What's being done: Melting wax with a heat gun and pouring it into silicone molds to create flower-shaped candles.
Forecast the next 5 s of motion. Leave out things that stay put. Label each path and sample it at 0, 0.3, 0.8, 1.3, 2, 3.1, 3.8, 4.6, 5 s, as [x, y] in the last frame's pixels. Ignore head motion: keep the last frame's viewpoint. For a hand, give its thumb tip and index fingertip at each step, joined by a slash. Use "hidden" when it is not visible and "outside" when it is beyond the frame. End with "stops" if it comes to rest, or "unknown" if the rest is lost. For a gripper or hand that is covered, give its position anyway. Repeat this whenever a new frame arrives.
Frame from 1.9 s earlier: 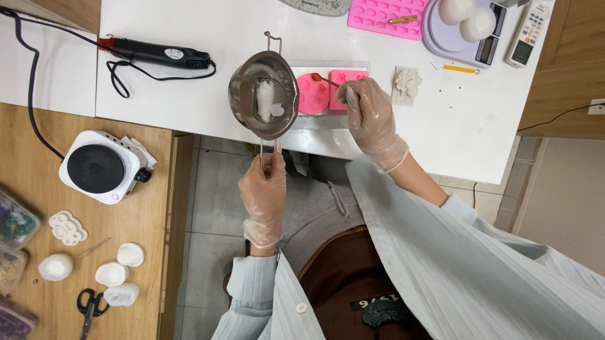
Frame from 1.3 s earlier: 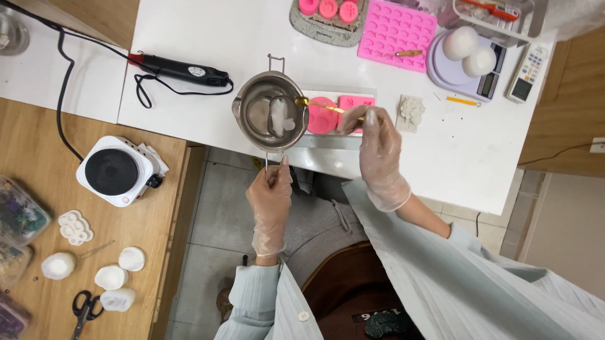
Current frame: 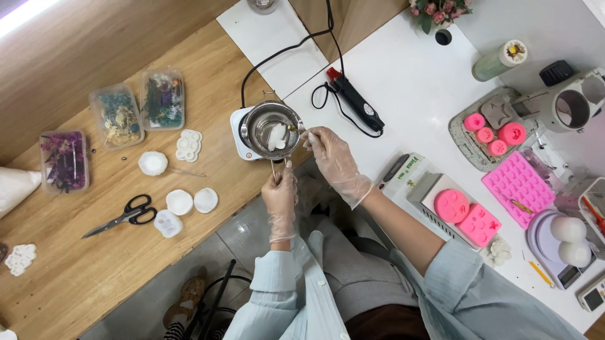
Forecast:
steel melting pot with wire handle: [271, 130] [260, 119] [248, 106] [255, 107] stops
small gold spoon: [299, 131] [276, 110] [262, 109] [269, 126] stops
left hand: [289, 165]/[291, 180] [274, 154]/[278, 167] [261, 142]/[260, 149] [235, 141]/[219, 142] [345, 154]/[335, 134] [427, 228]/[422, 216] [446, 196]/[445, 183] [442, 157]/[440, 152] [434, 159]/[435, 155]
right hand: [311, 136]/[309, 136] [286, 120]/[283, 118] [263, 127]/[266, 111] [304, 128]/[311, 111] [428, 178]/[417, 159] [574, 259]/[548, 244] [516, 257]/[500, 246] [476, 255]/[466, 247] [460, 239]/[506, 228]

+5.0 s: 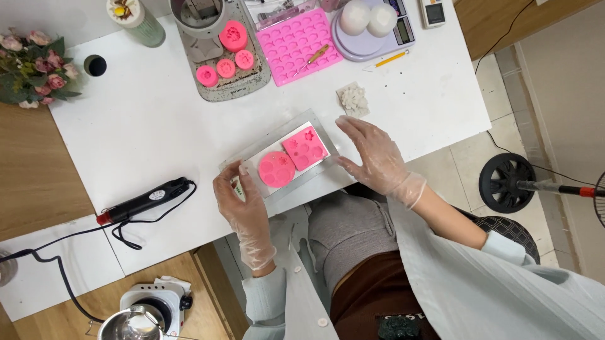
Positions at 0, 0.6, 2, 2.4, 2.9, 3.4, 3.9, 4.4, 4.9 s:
round white silicone mold: [382, 19] [382, 19] [382, 19] [382, 19] [382, 19] [375, 40] [379, 32] outside outside
left hand: [243, 170]/[240, 164] [271, 181]/[251, 165] [231, 189]/[219, 173] [228, 186]/[208, 165] [243, 175]/[223, 151] [357, 143]/[342, 121] [429, 96]/[408, 78] outside outside
right hand: [339, 161]/[341, 119] [309, 172]/[299, 122] [392, 47]/[407, 15] [384, 70]/[356, 52] [374, 143]/[347, 145] [363, 64]/[384, 27] [369, 50]/[383, 20] outside outside

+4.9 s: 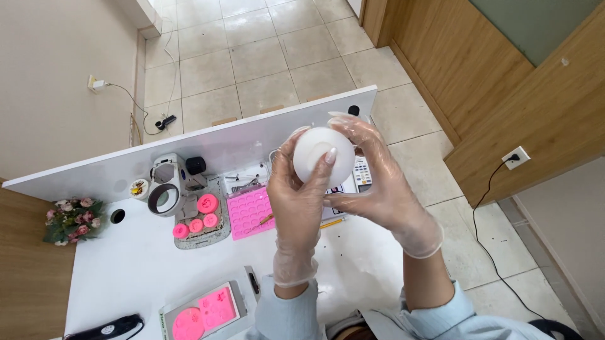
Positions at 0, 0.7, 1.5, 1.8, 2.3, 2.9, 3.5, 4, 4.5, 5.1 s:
round white silicone mold: [323, 157] [333, 180] [344, 187] [345, 179] [325, 182] [326, 184] [302, 178] [318, 190] [301, 179] [316, 188]
white wax flower: hidden hidden [349, 186] [348, 179] [327, 180] [331, 180] [307, 176] [327, 189] [308, 178] [326, 186]
left hand: [331, 156]/[309, 132] [337, 168]/[327, 150] [344, 163]/[344, 157] [340, 166]/[334, 147] [295, 174]/[315, 169] [304, 172]/[320, 171] [288, 174]/[297, 161] [313, 175]/[313, 170] [288, 177]/[294, 167] [305, 175]/[308, 169]
right hand: [321, 200]/[341, 125] [353, 158]/[350, 167] [382, 162]/[361, 179] [375, 159]/[358, 176] [368, 161]/[336, 173] [365, 160]/[339, 184] [350, 172]/[337, 180] [354, 159]/[334, 172] [348, 161]/[338, 176] [355, 160]/[328, 164]

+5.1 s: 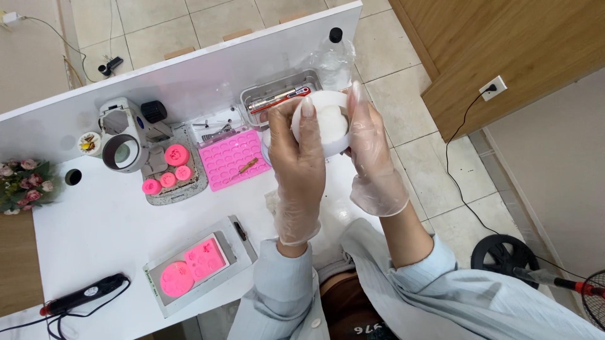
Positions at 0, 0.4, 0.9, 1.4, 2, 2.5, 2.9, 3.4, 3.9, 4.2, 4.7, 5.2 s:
round white silicone mold: [322, 124] [330, 140] [328, 143] [324, 124] [316, 137] [320, 145] [318, 145] [312, 128] [324, 137] [322, 139] stops
white wax flower: [329, 125] [327, 124] [326, 124] [324, 123] [317, 140] [319, 146] [316, 145] [312, 122] [323, 133] [321, 139] stops
left hand: [307, 110]/[309, 105] [324, 120]/[316, 135] [313, 119]/[303, 143] [297, 114]/[315, 122] [292, 119]/[303, 122] [293, 115]/[310, 133] [282, 114]/[316, 122] [295, 132]/[299, 123] [303, 122]/[312, 139] [288, 117]/[312, 120] [276, 117]/[310, 116] [285, 126]/[307, 118]
right hand: [362, 92]/[328, 100] [338, 106]/[324, 116] [334, 109]/[325, 118] [344, 98]/[325, 107] [330, 107]/[321, 123] [339, 102]/[320, 133] [341, 101]/[313, 133] [348, 104]/[316, 111] [340, 98]/[321, 112] [340, 100]/[315, 115] [341, 96]/[312, 114] [342, 97]/[317, 111]

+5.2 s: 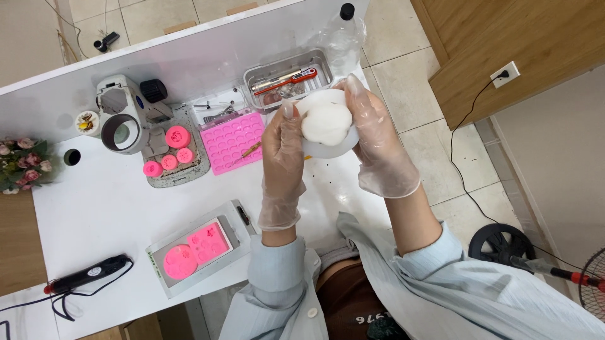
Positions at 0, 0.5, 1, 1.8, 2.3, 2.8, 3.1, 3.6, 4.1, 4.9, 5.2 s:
round white silicone mold: [327, 125] [313, 116] [336, 136] [331, 132] [327, 133] [324, 135] [327, 133] [321, 138] [315, 137] stops
white wax flower: [326, 124] [313, 113] [335, 133] [330, 131] [325, 131] [323, 131] [326, 128] [315, 114] [302, 110] stops
left hand: [292, 110]/[314, 103] [286, 115]/[300, 97] [312, 114]/[328, 125] [301, 105]/[320, 107] [296, 104]/[316, 105] [286, 102]/[313, 111] [291, 107]/[314, 105] [282, 105]/[309, 102] [272, 108]/[301, 95] stops
right hand: [353, 81]/[325, 96] [356, 88]/[331, 90] [346, 93]/[337, 115] [348, 89]/[329, 111] [349, 84]/[324, 110] [344, 90]/[315, 110] [343, 90]/[317, 117] [341, 86]/[311, 103] [330, 98]/[309, 107] [331, 112]/[308, 114] [324, 111]/[306, 116]

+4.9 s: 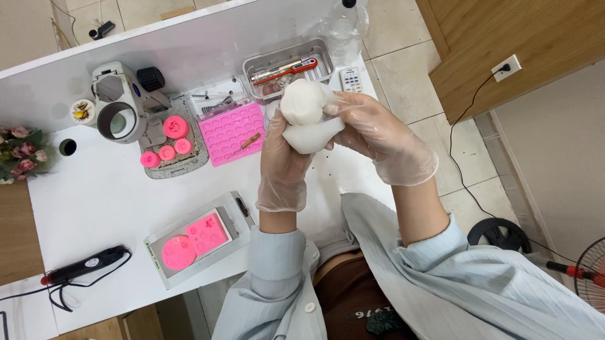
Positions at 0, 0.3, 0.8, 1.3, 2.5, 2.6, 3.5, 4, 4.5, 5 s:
round white silicone mold: [315, 129] [313, 131] [319, 128] [319, 120] [311, 152] [299, 166] [192, 197] [197, 196] stops
white wax flower: [303, 102] [304, 105] [311, 121] [302, 143] [240, 197] [230, 209] outside [175, 323] [243, 212] [356, 190]
left hand: [277, 105]/[301, 90] [275, 100]/[300, 88] [290, 105]/[322, 100] [291, 114]/[326, 109] [225, 181]/[223, 139] [213, 196]/[206, 156] outside [142, 323]/[135, 289] [197, 186]/[223, 143] [327, 139]/[382, 140]
right hand: [334, 104]/[310, 106] [327, 103]/[308, 108] [327, 111]/[329, 114] [325, 120]/[342, 107] [329, 137]/[319, 129] [315, 151]/[306, 146] [214, 202]/[198, 177] [219, 187]/[199, 164] [274, 223]/[289, 158] [348, 215]/[365, 131]

